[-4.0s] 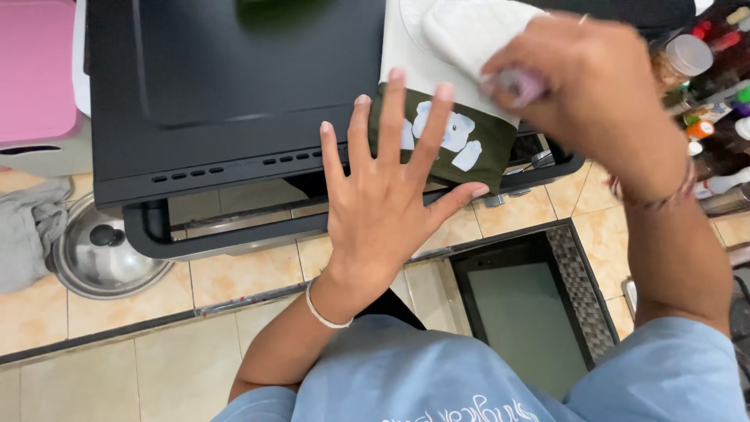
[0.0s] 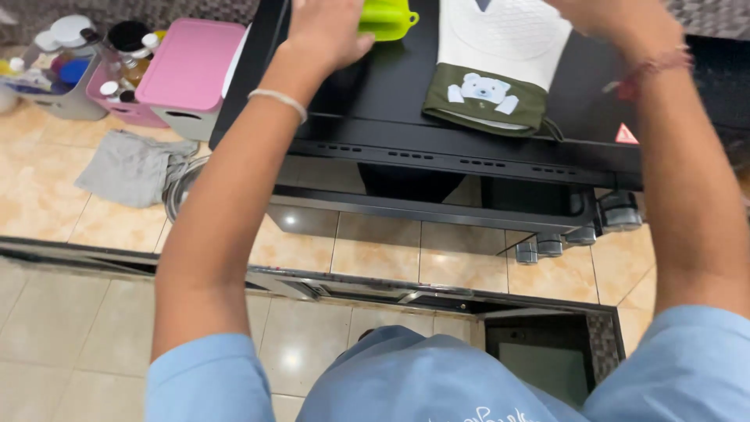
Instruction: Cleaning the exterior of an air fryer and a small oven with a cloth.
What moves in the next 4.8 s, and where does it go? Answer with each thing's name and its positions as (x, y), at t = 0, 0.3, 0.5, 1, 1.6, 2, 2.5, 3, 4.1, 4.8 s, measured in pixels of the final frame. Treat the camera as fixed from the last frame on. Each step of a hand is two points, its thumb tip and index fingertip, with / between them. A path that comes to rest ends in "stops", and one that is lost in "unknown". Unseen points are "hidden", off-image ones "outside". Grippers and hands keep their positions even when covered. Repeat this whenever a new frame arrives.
lime green silicone pot grip: hidden hidden (469, 163) (408, 254) (384, 261) (381, 281) (367, 261) (372, 280) (370, 311) (380, 320)
purple and grey cleaning cloth: hidden (611, 167) (570, 269) (494, 265) (406, 276) (384, 236) (373, 301) (363, 270) (392, 276) (395, 297)

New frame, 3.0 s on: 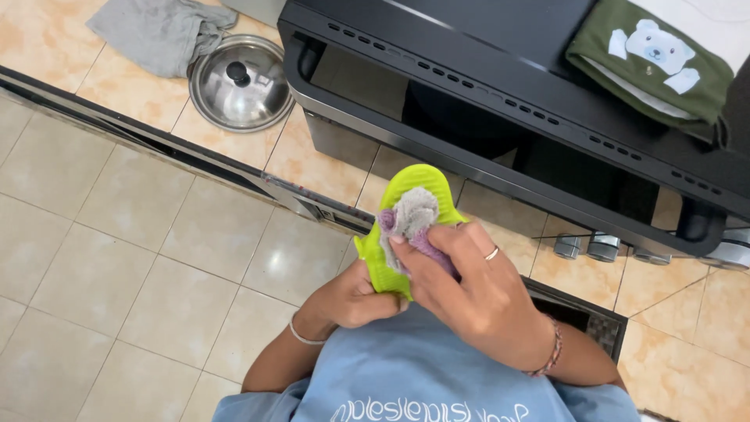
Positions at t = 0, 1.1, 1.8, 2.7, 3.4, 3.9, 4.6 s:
lime green silicone pot grip: (405, 230) (399, 262) (407, 272) (396, 253) (383, 221) (379, 238) (394, 219)
purple and grey cleaning cloth: (412, 225) (445, 238) (443, 261) (419, 222) (358, 225) (438, 304) (411, 287)
left hand: (398, 303)/(423, 279) (396, 318)/(417, 298) (402, 325)/(420, 312) (396, 319)/(415, 268) (382, 313)/(406, 273) (374, 315)/(396, 273) (394, 295)/(405, 251)
right hand: (422, 268)/(407, 235) (441, 264)/(440, 231) (440, 285)/(438, 247) (426, 265)/(424, 211) (380, 267)/(368, 231) (449, 321)/(437, 285) (402, 274)/(403, 238)

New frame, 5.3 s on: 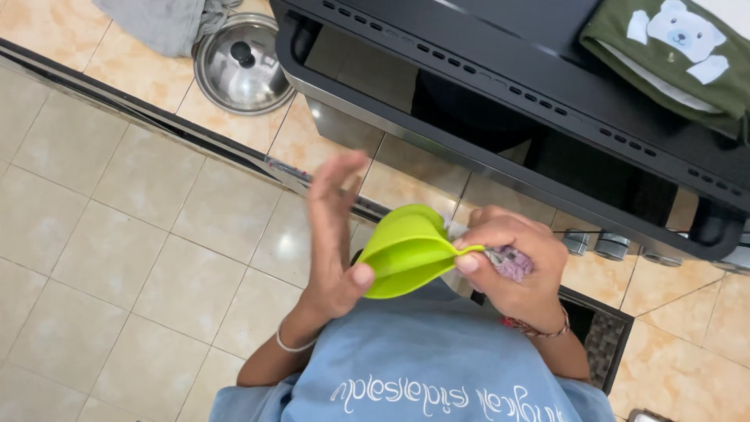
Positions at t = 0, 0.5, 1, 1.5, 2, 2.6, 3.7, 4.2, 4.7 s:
lime green silicone pot grip: (408, 252) (394, 259) (391, 225) (356, 195) (359, 216) (388, 212) (524, 44) outside outside
purple and grey cleaning cloth: (504, 260) (471, 242) (458, 222) (385, 205) (404, 226) (413, 246) (602, 229) outside (602, 23)
left hand: (363, 261)/(354, 179) (385, 269)/(405, 219) (373, 286)/(390, 177) (330, 191)/(327, 130) (322, 217)/(336, 142) (297, 210)/(372, 137) (497, 141)/outside outside outside
right hand: (458, 246)/(465, 234) (434, 252)/(437, 220) (419, 225)/(424, 209) (403, 229)/(403, 192) (403, 250)/(395, 224) (397, 258)/(383, 240) (623, 246)/(634, 227) outside outside

